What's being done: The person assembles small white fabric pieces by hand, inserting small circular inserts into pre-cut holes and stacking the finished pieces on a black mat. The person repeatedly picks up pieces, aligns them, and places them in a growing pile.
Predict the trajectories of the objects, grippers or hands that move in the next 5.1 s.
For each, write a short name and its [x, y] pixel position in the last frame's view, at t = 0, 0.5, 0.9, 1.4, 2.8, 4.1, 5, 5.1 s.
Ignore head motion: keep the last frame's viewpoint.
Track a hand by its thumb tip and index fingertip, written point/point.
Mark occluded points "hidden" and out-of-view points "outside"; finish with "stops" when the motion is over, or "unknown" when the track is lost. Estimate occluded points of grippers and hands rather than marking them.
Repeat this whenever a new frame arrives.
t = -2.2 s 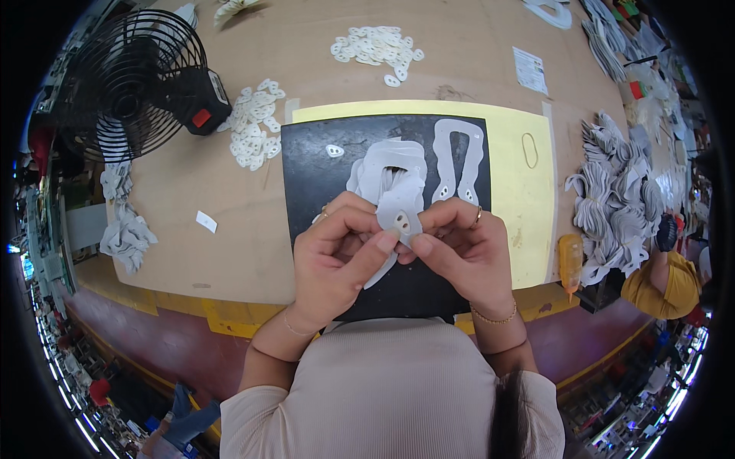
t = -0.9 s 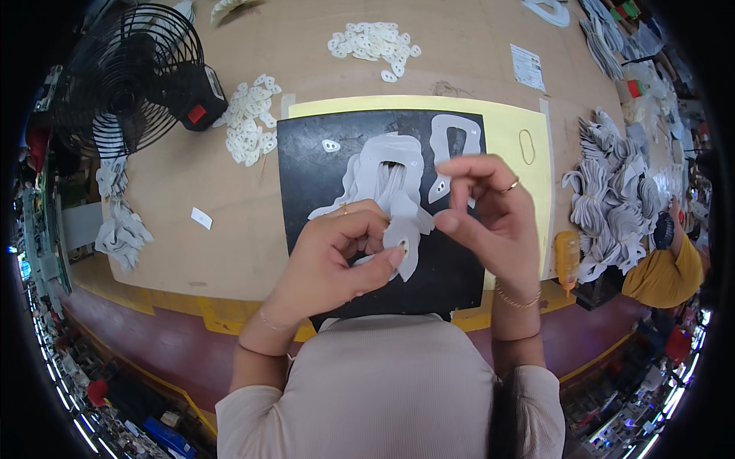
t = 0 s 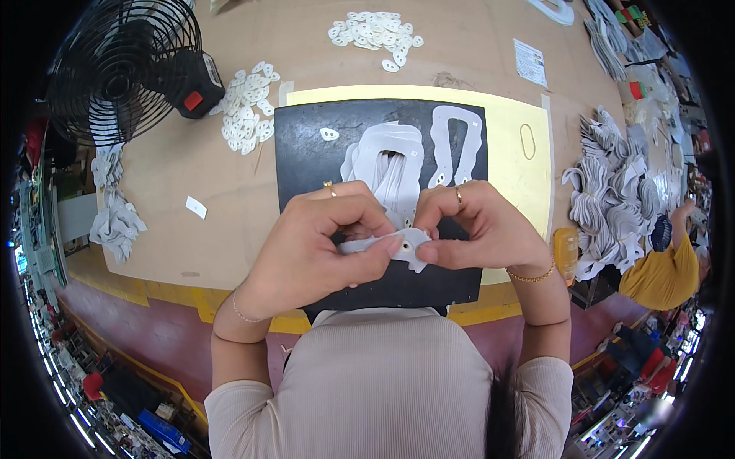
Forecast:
white U-shaped fabric piece: [397, 244] [397, 248] [400, 242] [403, 215] [441, 194] [445, 185] stops
left hand: [384, 249]/[374, 244] [392, 251]/[384, 247] [390, 244]/[381, 242] [383, 223]/[382, 223] [397, 219]/[412, 206] [407, 241]/[423, 204] stops
right hand: [420, 260]/[423, 250] [416, 255]/[416, 253] [413, 257]/[414, 248] [423, 226]/[433, 205] [471, 215]/[467, 195] [435, 239]/[457, 181] [432, 238]/[457, 161] [432, 236]/[459, 161]

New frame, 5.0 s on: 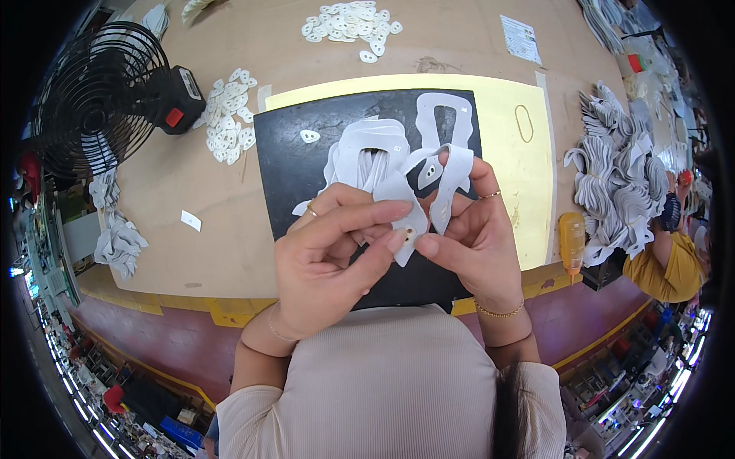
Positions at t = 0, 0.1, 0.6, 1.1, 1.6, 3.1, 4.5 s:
white U-shaped fabric piece: [425, 184] [426, 182] [436, 168] [444, 128] [453, 129] [441, 116] [441, 116]
small white two-hole insert: [309, 135] [309, 135] [309, 135] [309, 135] [309, 135] [313, 136] [276, 85]
left hand: [392, 243]/[402, 203] [394, 242]/[403, 204] [408, 186]/[407, 139] [433, 163]/[428, 127] [438, 150]/[429, 117] [316, 143]/[305, 131] [274, 92]/[274, 73]
right hand: [418, 241]/[443, 154] [418, 239]/[445, 154] [480, 173]/[461, 156] [464, 158]/[464, 136] [459, 173]/[464, 155] [404, 188]/[418, 176] [411, 189]/[416, 186]

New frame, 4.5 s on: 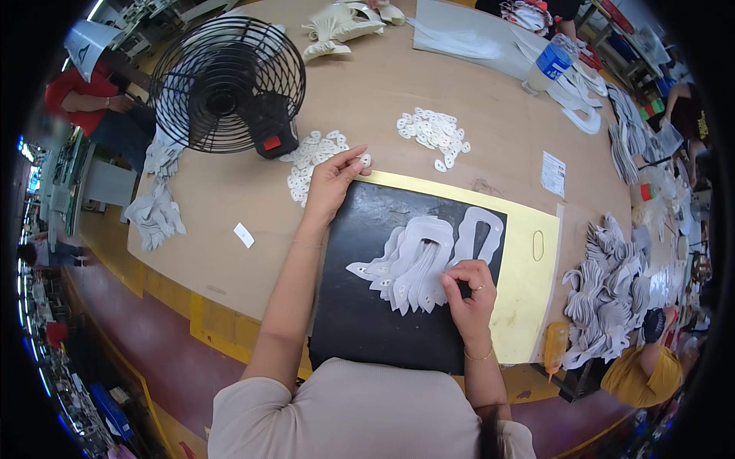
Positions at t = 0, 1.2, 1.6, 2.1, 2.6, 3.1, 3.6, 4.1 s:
white U-shaped fabric piece: [426, 246] [424, 243] [417, 250] [419, 254] [424, 244] [432, 231] [444, 230] [462, 229]
left hand: [359, 164]/[363, 147] [406, 260]/[393, 243] [412, 266]/[404, 262] [410, 272]/[412, 266] [396, 275]/[410, 240] [401, 275]/[405, 216] [414, 288]/[415, 221] [426, 292]/[425, 220]
right hand: [443, 277]/[448, 276] [447, 254]/[456, 236] [451, 249]/[459, 237] [457, 253]/[467, 237] [447, 276]/[440, 268] [449, 278]/[450, 233] [451, 278]/[469, 216] [456, 282]/[482, 215]

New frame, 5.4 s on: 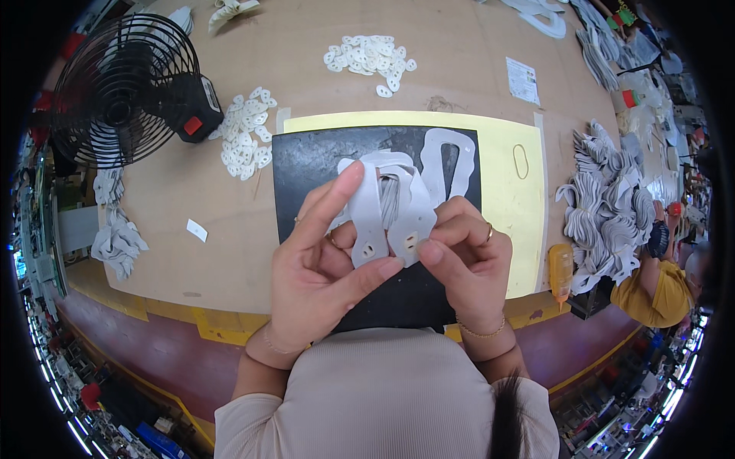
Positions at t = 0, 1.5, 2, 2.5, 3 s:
white U-shaped fabric piece: [388, 204] [374, 183] [374, 188] [379, 193] [375, 223]
left hand: [393, 268]/[360, 166] [378, 239]/[346, 146] [388, 255]/[355, 157] [375, 244]/[344, 157] [385, 279]/[341, 183]
right hand: [415, 252]/[419, 246] [421, 239]/[415, 228] [410, 246]/[412, 243] [422, 241]/[417, 239] [415, 272]/[409, 270]

